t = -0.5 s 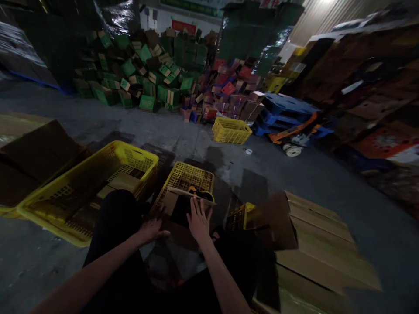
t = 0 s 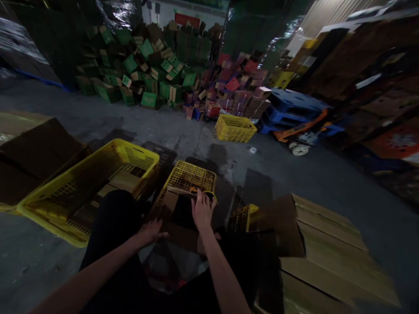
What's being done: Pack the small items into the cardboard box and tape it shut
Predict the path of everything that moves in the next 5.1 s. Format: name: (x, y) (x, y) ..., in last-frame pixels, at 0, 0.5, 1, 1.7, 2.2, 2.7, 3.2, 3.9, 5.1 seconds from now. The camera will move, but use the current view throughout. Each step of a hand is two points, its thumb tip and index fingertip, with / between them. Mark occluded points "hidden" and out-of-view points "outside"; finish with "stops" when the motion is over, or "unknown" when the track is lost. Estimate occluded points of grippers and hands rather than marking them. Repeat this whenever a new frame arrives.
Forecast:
left hand: (167, 234)/(163, 221) (169, 228)/(168, 207) (182, 220)/(182, 219) (174, 208)/(172, 191) (176, 208)/(172, 193) (174, 209)/(174, 193) (173, 206)/(172, 192) (173, 206)/(171, 192) (182, 211)/(182, 208)
right hand: (194, 199)/(197, 190) (194, 183)/(197, 189) (195, 186)/(198, 183) (197, 188)/(199, 186) (189, 202)/(186, 194) (210, 220)/(204, 211) (205, 226)/(206, 206) (199, 213)/(204, 198) (197, 209)/(198, 203)

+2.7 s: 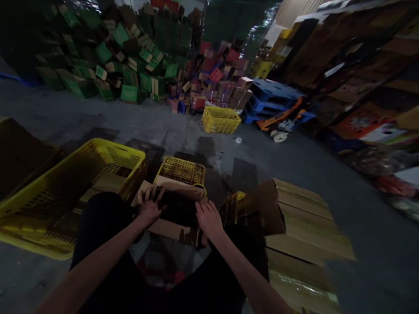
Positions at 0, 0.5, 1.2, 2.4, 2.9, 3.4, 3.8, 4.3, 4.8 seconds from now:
left hand: (165, 204)/(163, 189) (163, 201)/(161, 188) (163, 202)/(160, 188) (173, 205)/(173, 202) (165, 198)/(168, 193) (170, 214)/(174, 199) (170, 212)/(170, 196) (166, 204)/(169, 196) (170, 215)/(176, 200)
right hand: (200, 211)/(194, 203) (196, 217)/(195, 198) (190, 206)/(194, 191) (187, 202)/(188, 196) (187, 200)/(189, 196) (182, 212)/(185, 198) (192, 208)/(189, 201) (194, 208)/(189, 202) (190, 212)/(182, 203)

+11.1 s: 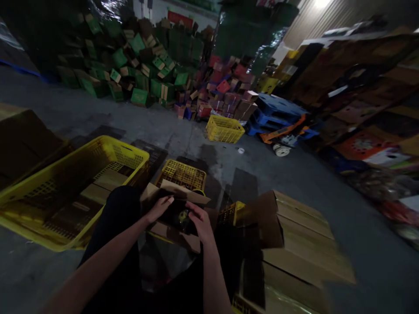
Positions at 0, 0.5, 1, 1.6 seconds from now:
small dark shiny packet: (184, 217) (179, 213) (180, 208) (177, 206)

